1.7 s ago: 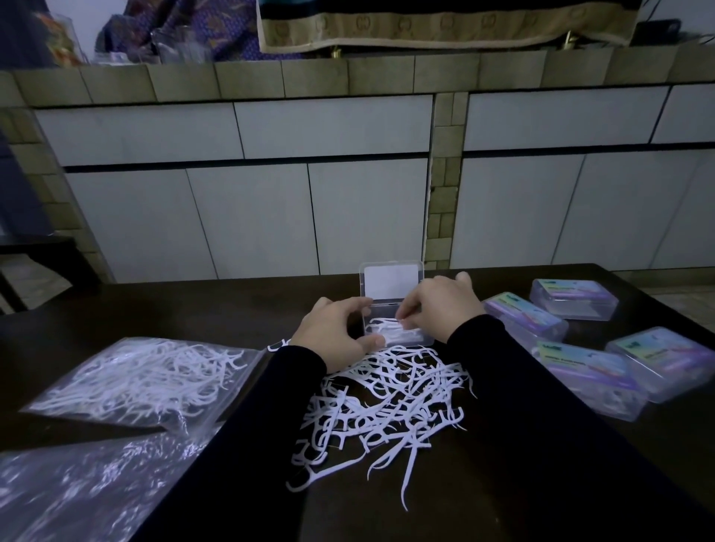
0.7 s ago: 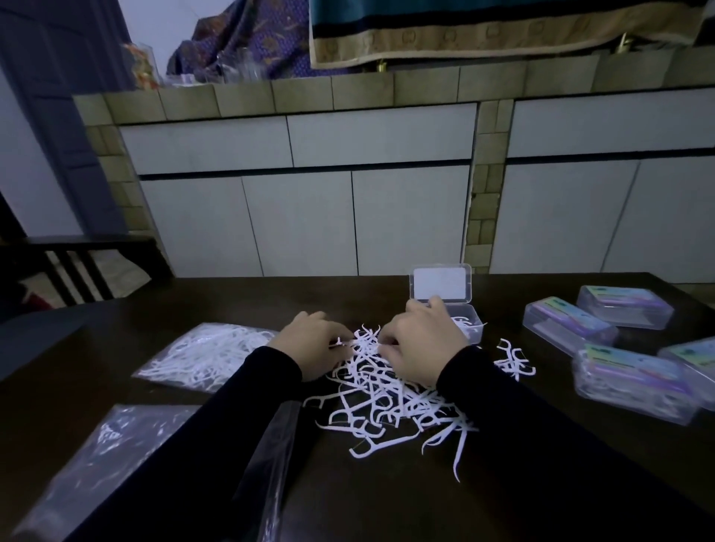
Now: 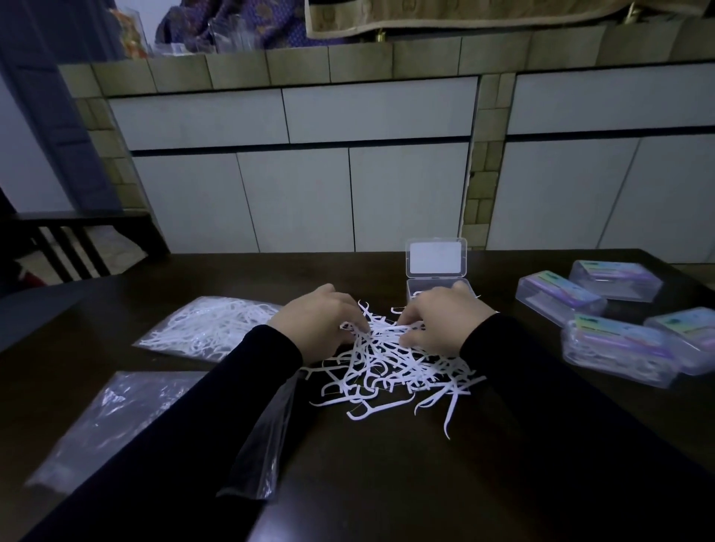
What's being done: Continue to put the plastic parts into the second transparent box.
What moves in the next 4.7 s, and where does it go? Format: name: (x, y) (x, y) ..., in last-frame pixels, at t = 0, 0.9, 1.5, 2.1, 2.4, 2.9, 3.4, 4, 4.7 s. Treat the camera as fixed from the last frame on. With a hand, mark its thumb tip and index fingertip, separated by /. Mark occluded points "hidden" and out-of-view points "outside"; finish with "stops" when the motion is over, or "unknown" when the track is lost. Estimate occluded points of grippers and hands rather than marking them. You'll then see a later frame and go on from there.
small bunch of white floss picks: hidden (374, 311) (388, 282) (416, 237) (434, 222) (433, 244) (442, 267) (460, 289) hidden
small bunch of white floss picks: (400, 329) (419, 297) (432, 281) (451, 249) (447, 260) (440, 280) hidden hidden hidden
left hand: (357, 330)/(377, 325) (364, 308)/(367, 310) (371, 287)/(372, 291) (403, 250)/(402, 257) (427, 239)/(432, 238) (425, 259)/(428, 259) (435, 267)/(436, 267) (451, 291)/(473, 286) (429, 288)/(444, 293)
right hand: (391, 330)/(393, 316) (408, 306)/(419, 301) (431, 284)/(436, 279) (449, 256)/(449, 256) (443, 261)/(448, 261) (451, 264)/(448, 270) (449, 303)/(454, 259) (444, 306)/(455, 266) (445, 305)/(457, 266)

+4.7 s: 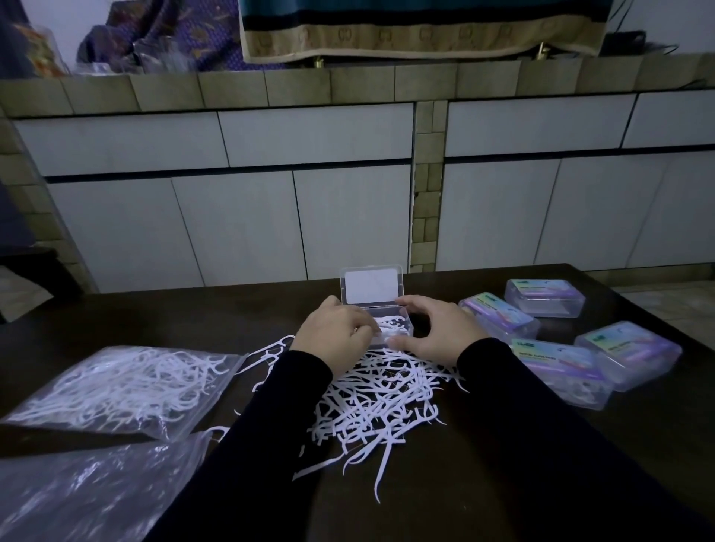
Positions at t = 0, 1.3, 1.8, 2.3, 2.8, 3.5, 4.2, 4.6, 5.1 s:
small bunch of white floss picks: hidden hidden (368, 348) (358, 338) (362, 316) (351, 304) (351, 305) (356, 306) (370, 310)
small bunch of white floss picks: hidden hidden (427, 350) (413, 363) (401, 334) (376, 303) (384, 323) hidden hidden
left hand: (364, 320)/(382, 323) (389, 365)/(385, 346) (381, 349)/(377, 346) (367, 332)/(363, 333) (355, 314)/(354, 320) (342, 300)/(340, 305) (339, 301)/(337, 305) (343, 299)/(341, 303) (351, 310)/(347, 311)
right hand: (383, 336)/(395, 292) (408, 382)/(420, 357) (413, 356)/(417, 356) (406, 378)/(411, 357) (405, 339)/(412, 333) (380, 299)/(384, 296) (387, 293)/(392, 289) (385, 335)/(397, 298) (389, 341)/(402, 296)

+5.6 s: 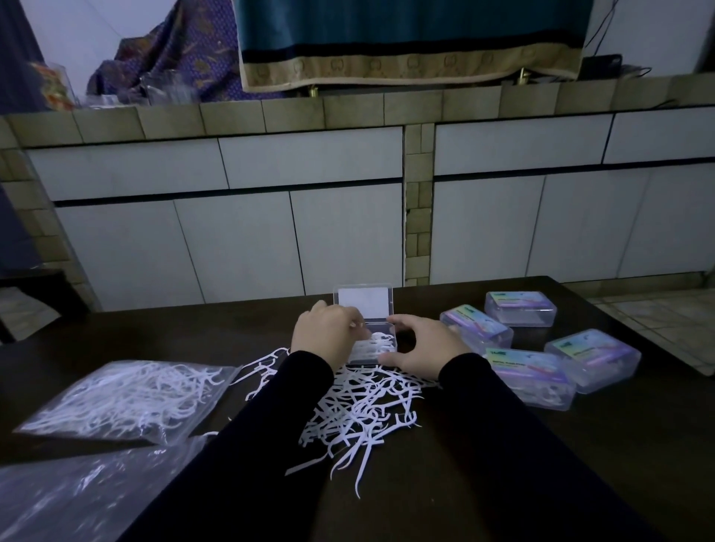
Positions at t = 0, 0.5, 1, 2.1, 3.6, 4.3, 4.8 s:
small bunch of white floss picks: hidden hidden hidden (373, 370) (361, 345) (339, 313) (321, 317)
small bunch of white floss picks: hidden hidden hidden hidden (399, 356) (373, 322) (366, 333)
left hand: (369, 321)/(361, 317) (353, 328)/(358, 336) (336, 330)/(340, 336) (405, 382)/(378, 357) (377, 353)/(370, 351) (350, 316)/(348, 312) (330, 310)/(328, 305)
right hand: (375, 351)/(388, 310) (375, 351)/(388, 310) (377, 350)/(390, 309) (395, 372)/(406, 349) (400, 369)/(404, 351) (379, 324)/(386, 312) (368, 334)/(379, 320)

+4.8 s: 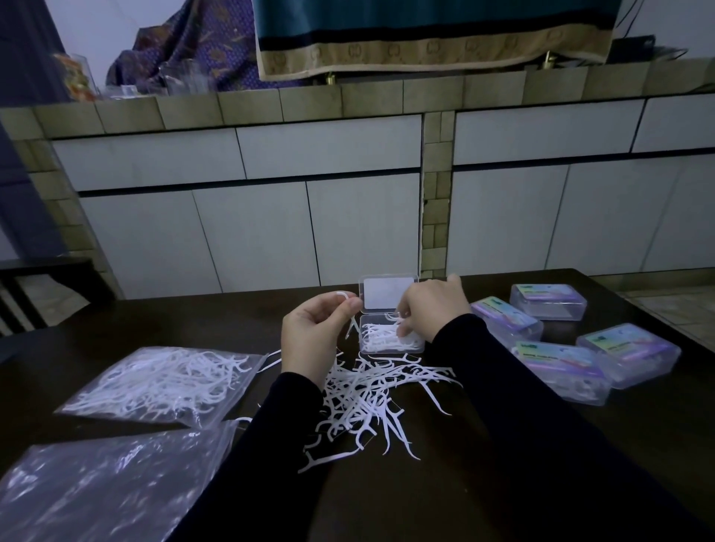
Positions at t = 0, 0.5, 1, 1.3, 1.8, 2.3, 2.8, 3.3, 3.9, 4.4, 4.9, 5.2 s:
small bunch of white floss picks: (350, 307) (359, 306) (403, 314) (399, 320) (388, 333) hidden hidden hidden hidden hidden hidden hidden
small bunch of white floss picks: hidden hidden hidden hidden hidden hidden hidden (394, 370) (396, 370) (382, 345) (378, 295) (375, 276)
small bunch of white floss picks: hidden hidden hidden hidden hidden hidden hidden (429, 365) (423, 367) (419, 357) (400, 312) (386, 317)
left hand: (358, 301)/(356, 295) (370, 298)/(368, 295) (419, 308)/(410, 303) (405, 311)/(401, 307) (379, 328)/(394, 335) (382, 323)/(394, 320) (417, 381)/(400, 347) (401, 371)/(395, 352) (400, 365)/(401, 358) (386, 335)/(383, 329) (384, 290)/(379, 282) (376, 277)/(374, 267)
right hand: (392, 325)/(402, 311) (388, 311)/(406, 296) (404, 344)/(408, 303) (405, 344)/(410, 300) (406, 346)/(412, 300) (408, 346)/(414, 299) (434, 347)/(439, 337) (429, 371)/(437, 359) (436, 369)/(444, 357) (434, 351)/(437, 349) (418, 304)/(416, 299) (395, 310)/(395, 300)

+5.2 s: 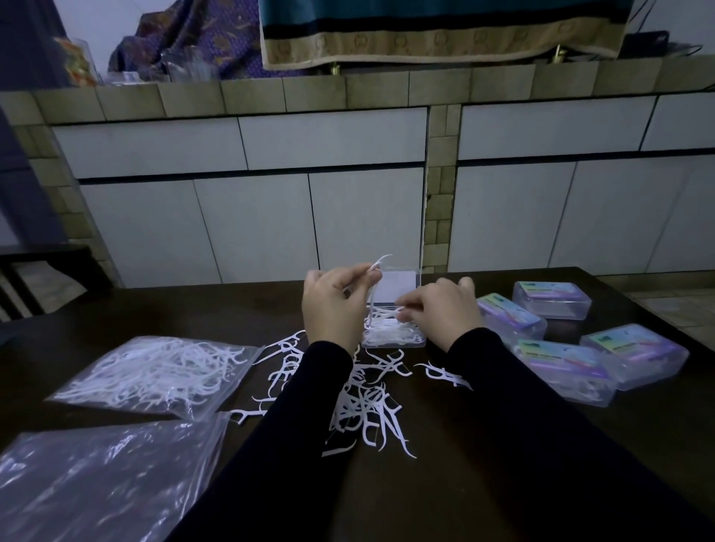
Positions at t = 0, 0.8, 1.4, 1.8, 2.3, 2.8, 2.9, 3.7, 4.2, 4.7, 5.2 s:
small bunch of white floss picks: (374, 269) (411, 304) (407, 302) (396, 317) (391, 322) hidden hidden hidden hidden hidden hidden
left hand: (376, 270)/(373, 260) (416, 302)/(415, 299) (409, 297)/(409, 299) (396, 304)/(392, 303) (389, 312)/(398, 311) (368, 312)/(395, 319) (366, 318)/(392, 328) (359, 311)/(375, 318) (283, 350)/(277, 353) (304, 351)/(298, 339) (326, 380)/(304, 372)
right hand: (395, 304)/(395, 295) (405, 332)/(412, 301) (396, 340)/(409, 302) (397, 340)/(411, 299) (398, 341)/(412, 300) (397, 339)/(413, 296) (398, 338)/(414, 295) (394, 325)/(404, 288) (319, 358)/(329, 330) (333, 371)/(366, 357) (358, 387)/(384, 355)

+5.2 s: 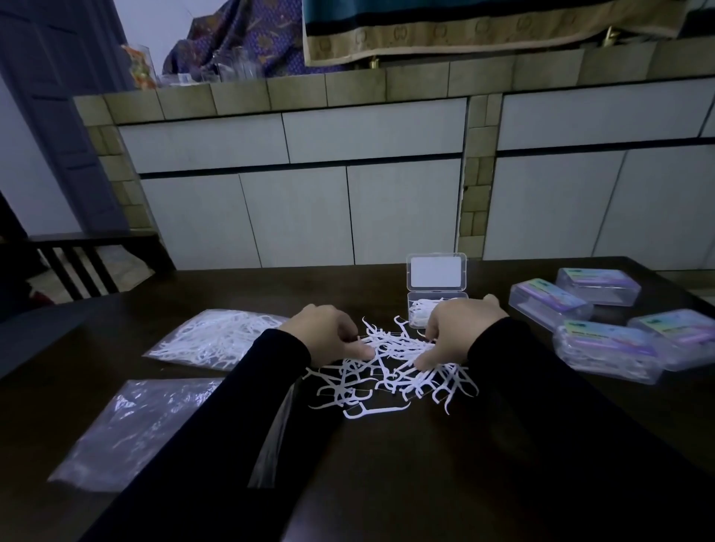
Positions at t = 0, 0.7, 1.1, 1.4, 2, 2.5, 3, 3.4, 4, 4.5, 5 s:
small bunch of white floss picks: hidden (372, 335) (386, 312) (400, 289) (432, 265) (428, 273) (442, 285) (437, 304) hidden hidden hidden
small bunch of white floss picks: hidden (439, 331) (449, 304) (451, 281) (446, 291) (454, 299) (457, 305) hidden hidden hidden hidden
left hand: (379, 349)/(356, 344) (370, 337)/(367, 338) (372, 310)/(373, 319) (384, 288)/(387, 288) (418, 267)/(421, 263) (411, 274)/(411, 267) (430, 281)/(432, 276) (430, 289)/(427, 269) (470, 300)/(483, 291) (478, 305)/(485, 303) (440, 276)/(444, 276)
right hand: (407, 358)/(429, 333) (430, 339)/(437, 327) (442, 309)/(451, 299) (454, 283)/(459, 275) (453, 284)/(456, 282) (451, 293)/(451, 276) (454, 316)/(449, 273) (452, 324)/(451, 282) (457, 326)/(451, 294) (456, 327)/(448, 294) (450, 326)/(451, 284)

